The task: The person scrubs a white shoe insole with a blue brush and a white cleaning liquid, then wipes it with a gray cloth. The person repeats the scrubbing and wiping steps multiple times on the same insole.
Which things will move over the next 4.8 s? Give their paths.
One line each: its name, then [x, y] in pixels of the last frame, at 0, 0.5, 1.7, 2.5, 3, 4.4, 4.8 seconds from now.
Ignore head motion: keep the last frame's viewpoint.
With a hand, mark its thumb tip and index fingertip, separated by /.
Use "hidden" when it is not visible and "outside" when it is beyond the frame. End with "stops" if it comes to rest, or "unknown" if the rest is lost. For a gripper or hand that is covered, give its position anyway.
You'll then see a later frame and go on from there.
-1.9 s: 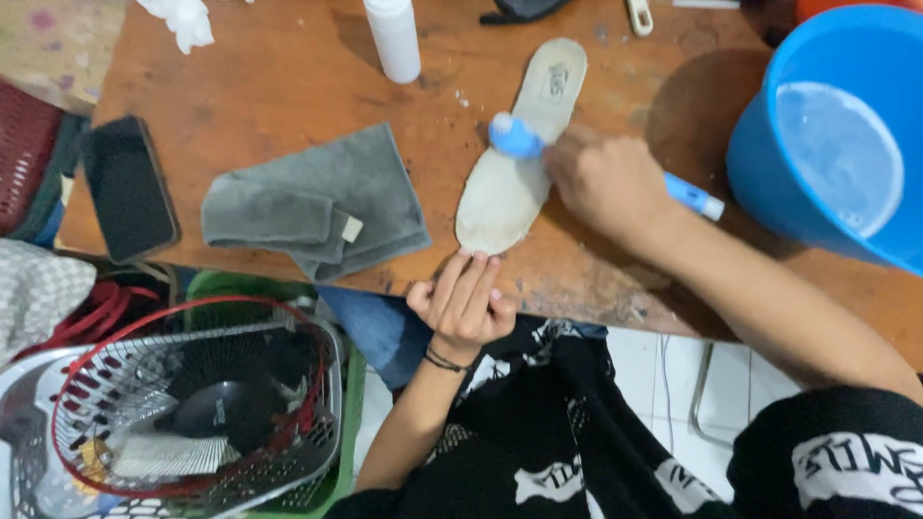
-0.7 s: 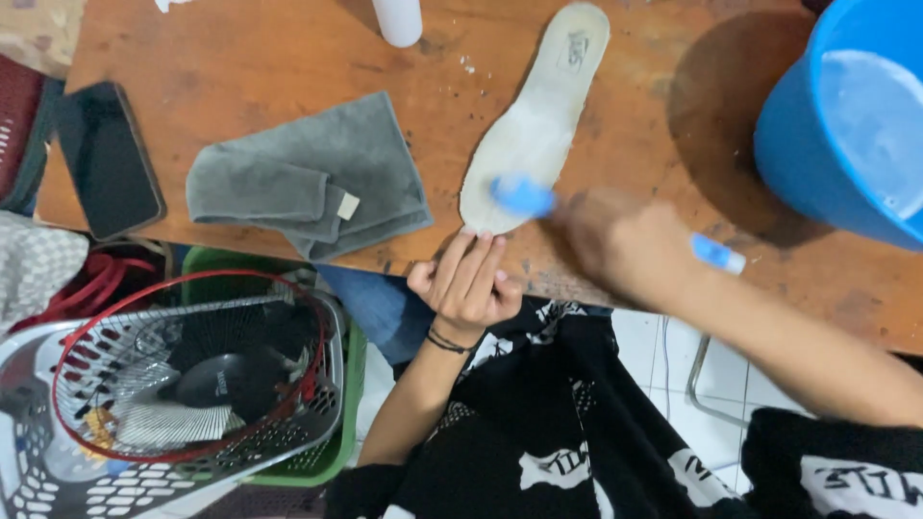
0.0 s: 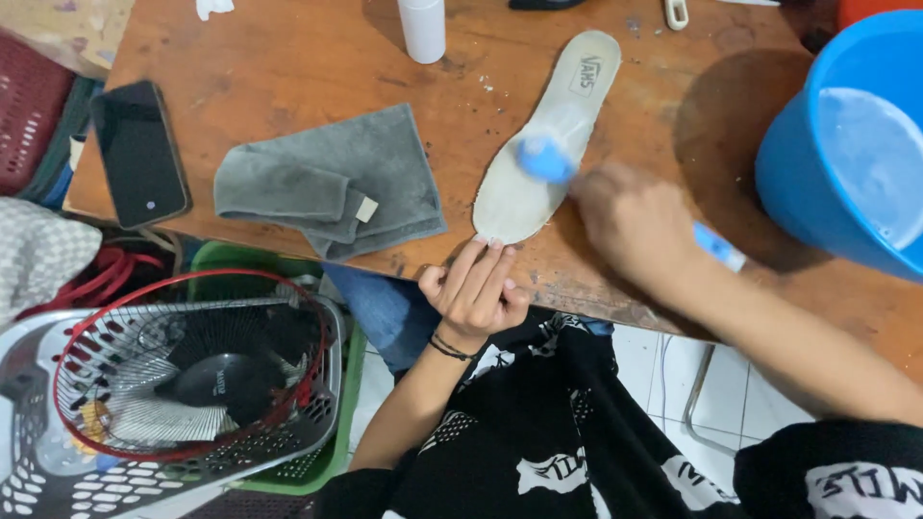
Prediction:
blue scrub brush: [629, 206] [647, 181] [622, 230] [623, 192] [597, 238] [655, 114] [653, 112]
right hand: [573, 210]/[581, 214] [595, 185]/[604, 193] [588, 222]/[588, 227] [575, 196]/[583, 197] [563, 216]/[567, 223] [616, 104]/[614, 109] [623, 89]/[624, 100]

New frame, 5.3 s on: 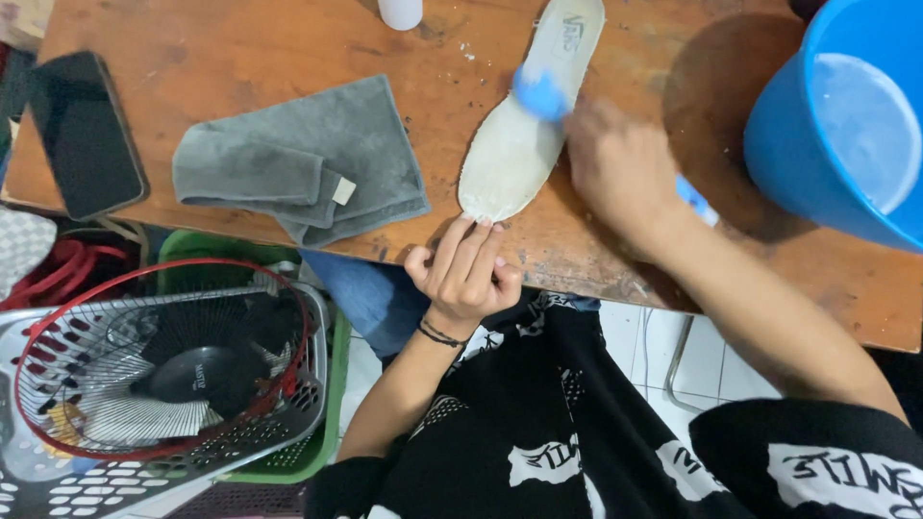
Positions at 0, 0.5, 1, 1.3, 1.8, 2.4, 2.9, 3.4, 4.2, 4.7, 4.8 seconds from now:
blue scrub brush: [614, 148] [582, 3] outside [474, 8] stops
gray cloth: [306, 161] [306, 161] [306, 161] [291, 154] [625, 67] [529, 180] [571, 169] [548, 130] [655, 89] [584, 22] [577, 9]
left hand: [492, 259]/[499, 233] [493, 263]/[500, 231] [486, 258]/[493, 226] [485, 261]/[491, 248] [490, 259]/[498, 226] [490, 264]/[498, 230] [486, 269]/[489, 256] [496, 110]/[513, 112] [509, 155]/[489, 143] [542, 225]/[517, 218] [531, 224]/[512, 222]
right hand: [585, 131]/[574, 135] [539, 32]/[522, 34] [491, 39]/[444, 45] [309, 224]/[266, 169] [639, 20]/[660, 33] [545, 177]/[525, 167] [599, 135]/[576, 122] [543, 203]/[500, 158] [689, 74]/[671, 38] [606, 59]/[571, 25] [610, 60]/[583, 29]

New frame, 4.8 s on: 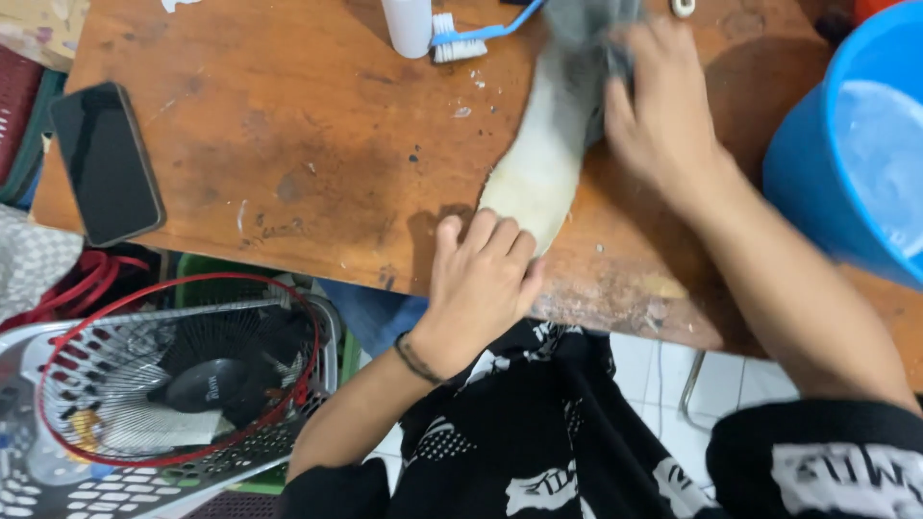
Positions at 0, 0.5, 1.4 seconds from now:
gray cloth: [591, 43] [639, 54] [694, 96]
white shoe insole: [545, 151] [569, 175] [591, 206]
left hand: [539, 258]/[520, 255] [520, 270]/[509, 266] [583, 456]/[602, 415]
right hand: [624, 96]/[597, 64] [660, 121]/[644, 75] [684, 177]/[703, 183]

